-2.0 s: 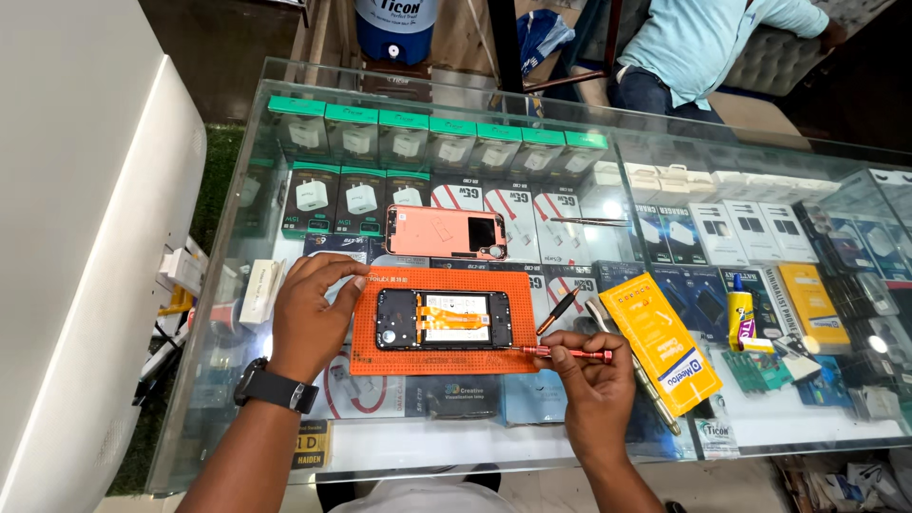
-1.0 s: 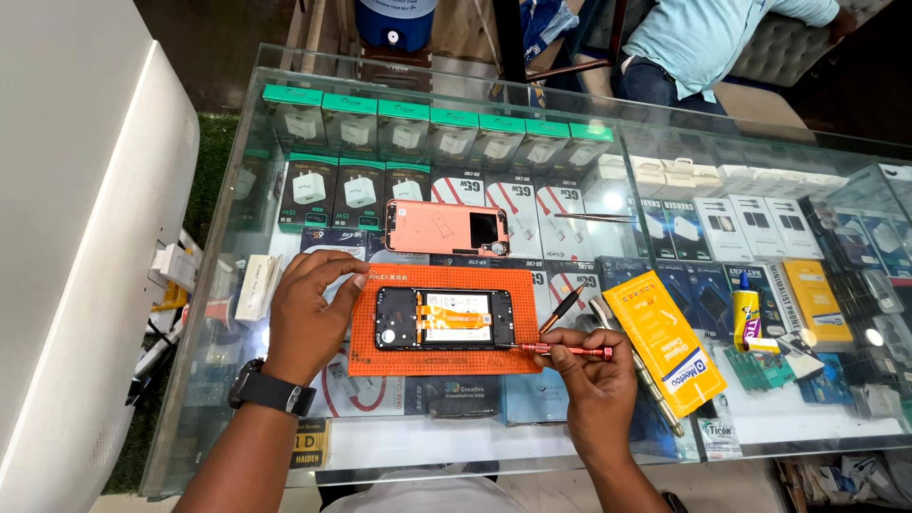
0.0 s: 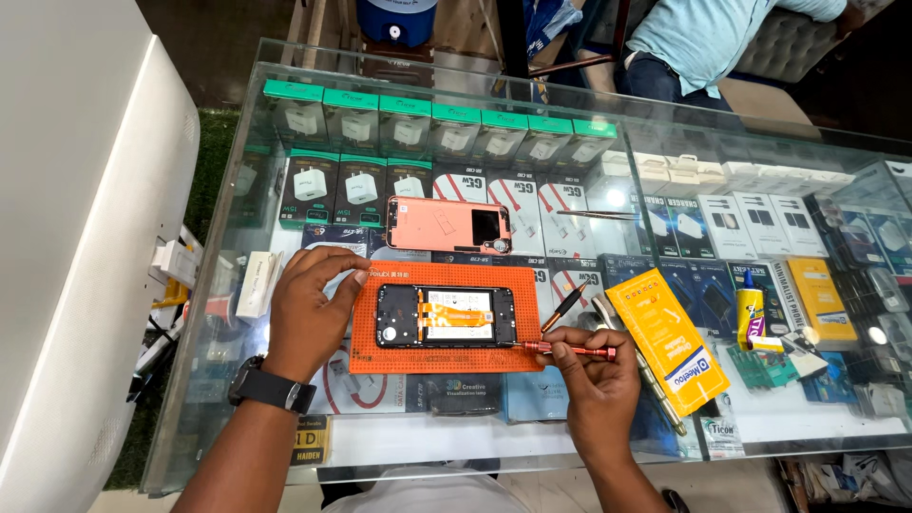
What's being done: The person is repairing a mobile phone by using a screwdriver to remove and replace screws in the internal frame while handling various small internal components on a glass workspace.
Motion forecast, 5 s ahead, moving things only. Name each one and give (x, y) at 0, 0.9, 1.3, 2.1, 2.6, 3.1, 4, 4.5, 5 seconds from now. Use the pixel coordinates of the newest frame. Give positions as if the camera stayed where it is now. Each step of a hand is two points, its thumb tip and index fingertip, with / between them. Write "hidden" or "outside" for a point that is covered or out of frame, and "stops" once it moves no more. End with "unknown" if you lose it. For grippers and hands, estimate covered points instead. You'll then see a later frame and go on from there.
red precision screwdriver: (567, 349) (567, 351) (566, 353) (562, 353) (559, 348) (559, 346) (529, 334) (519, 317) (522, 319)
right hand: (561, 347)/(586, 343) (559, 347)/(584, 345) (558, 350)/(584, 347) (546, 352)/(573, 346) (543, 346)/(568, 342) (543, 343)/(567, 339) (516, 342)/(518, 327) (502, 327)/(523, 311) (507, 332)/(528, 309)

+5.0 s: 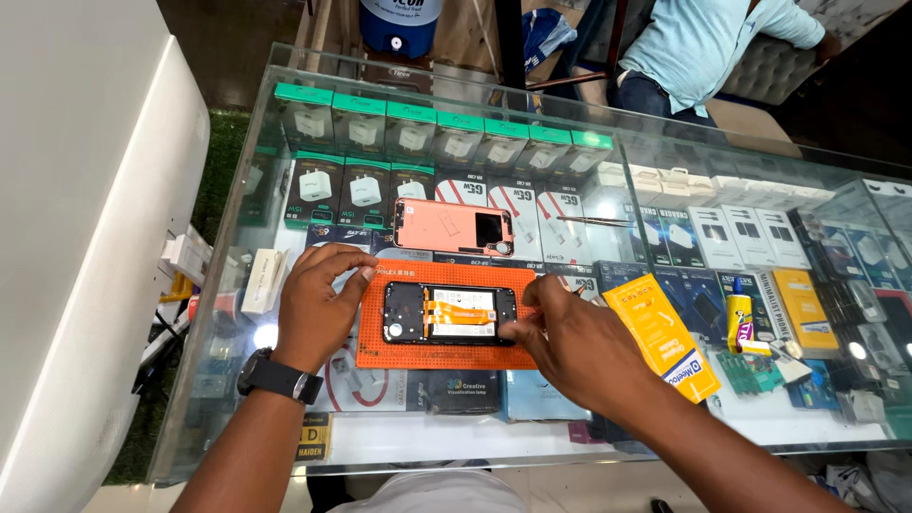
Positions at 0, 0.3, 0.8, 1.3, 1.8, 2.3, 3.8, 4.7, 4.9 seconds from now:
red precision screwdriver: (527, 318) (529, 315) (525, 322) (526, 318) (528, 316) (525, 322) (461, 208) (557, 264) (581, 307)
right hand: (512, 330)/(533, 308) (513, 327)/(538, 303) (516, 332)/(525, 308) (520, 331)/(525, 310) (516, 329)/(531, 310) (530, 337)/(529, 316) (453, 211)/(476, 199) (540, 266)/(573, 260) (570, 307)/(602, 301)

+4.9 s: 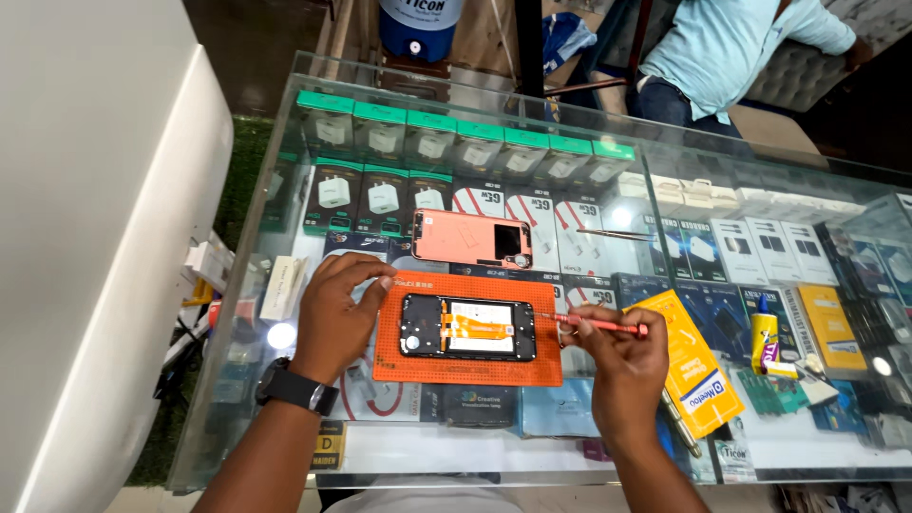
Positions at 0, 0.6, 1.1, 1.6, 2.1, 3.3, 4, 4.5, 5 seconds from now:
red precision screwdriver: (598, 323) (589, 351) (585, 351) (584, 351) (579, 348) (587, 353) (587, 355) (578, 349) (544, 334)
right hand: (587, 323)/(620, 319) (578, 350)/(610, 343) (574, 352)/(606, 344) (575, 351)/(605, 343) (570, 351)/(599, 345) (579, 350)/(609, 349) (577, 352)/(608, 349) (559, 344)/(587, 340) (537, 339)/(540, 325)

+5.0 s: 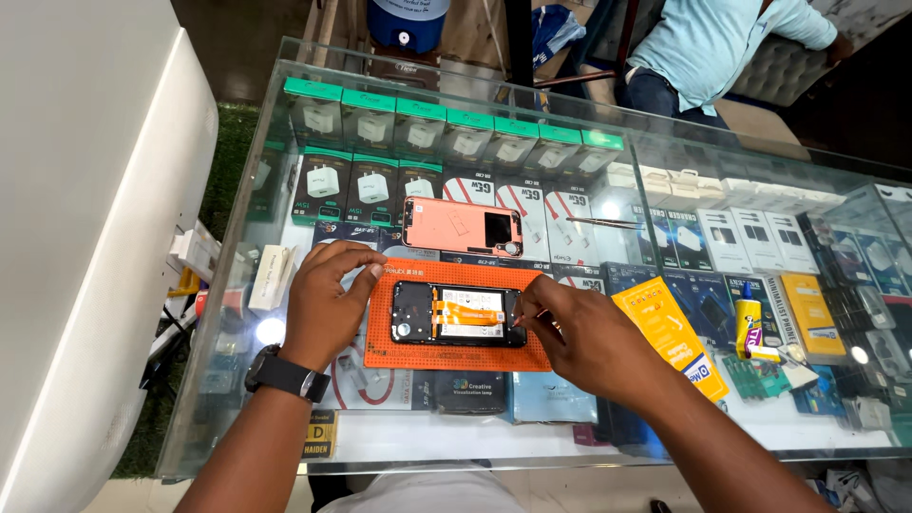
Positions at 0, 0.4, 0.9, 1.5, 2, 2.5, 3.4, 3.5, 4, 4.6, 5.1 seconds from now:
red precision screwdriver: (537, 318) (524, 309) (531, 305) (529, 308) (530, 304) (528, 303) (550, 298) (592, 264) (583, 231) stops
right hand: (531, 323)/(534, 308) (518, 322)/(521, 291) (521, 310)/(550, 287) (528, 314)/(529, 294) (523, 315)/(538, 293) (527, 318)/(534, 294) (544, 297)/(557, 284) (580, 262)/(589, 253) (584, 272)/(568, 252) (490, 236)/(488, 213) (464, 234)/(473, 232)

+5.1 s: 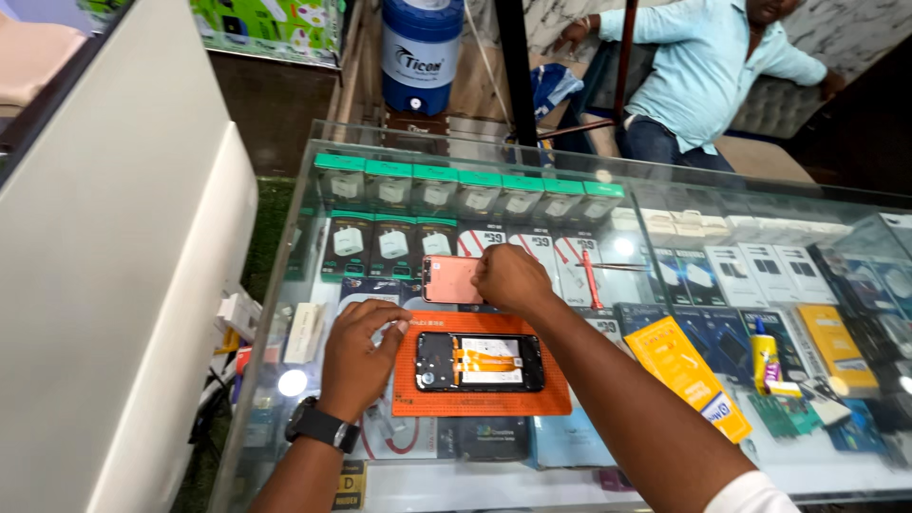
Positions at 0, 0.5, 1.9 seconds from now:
left hand: (402, 324)/(406, 318) (404, 322)/(406, 318) (416, 307)/(417, 303)
right hand: (478, 283)/(486, 281) (489, 258)/(491, 255) (484, 319)/(476, 262)

